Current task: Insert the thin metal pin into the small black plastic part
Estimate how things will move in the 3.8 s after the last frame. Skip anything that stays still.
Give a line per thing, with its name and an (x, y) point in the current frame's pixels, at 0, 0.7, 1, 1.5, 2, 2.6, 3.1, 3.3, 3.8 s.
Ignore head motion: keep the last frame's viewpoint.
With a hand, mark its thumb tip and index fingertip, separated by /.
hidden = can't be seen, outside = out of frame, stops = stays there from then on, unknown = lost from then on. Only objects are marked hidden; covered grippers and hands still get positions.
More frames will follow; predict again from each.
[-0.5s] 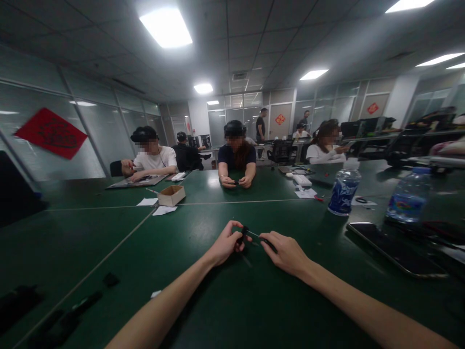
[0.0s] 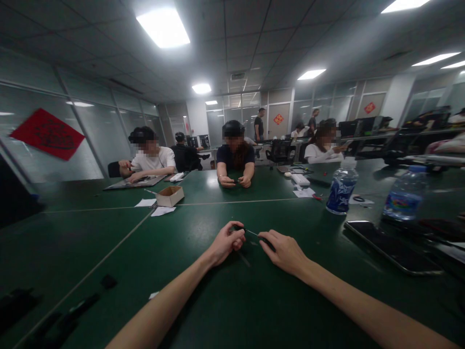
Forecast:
right hand: (262, 241)/(258, 237) (261, 246)/(255, 241) (261, 246)/(256, 242) (262, 245)/(257, 242) (264, 248)/(256, 239) (260, 249)/(255, 242) (262, 249)/(259, 248) (261, 248)/(258, 246) (258, 245)/(255, 243)

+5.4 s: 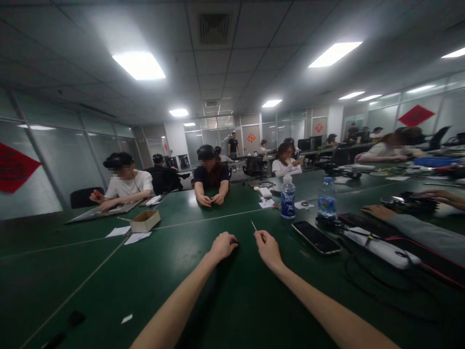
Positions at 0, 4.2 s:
small black plastic part: (233, 243) (40, 295)
thin metal pin tool with dark handle: (256, 232) (235, 257)
left hand: (237, 245)/(237, 244) (23, 306)/(35, 305)
right hand: (256, 231)/(252, 236) (236, 258)/(233, 259)

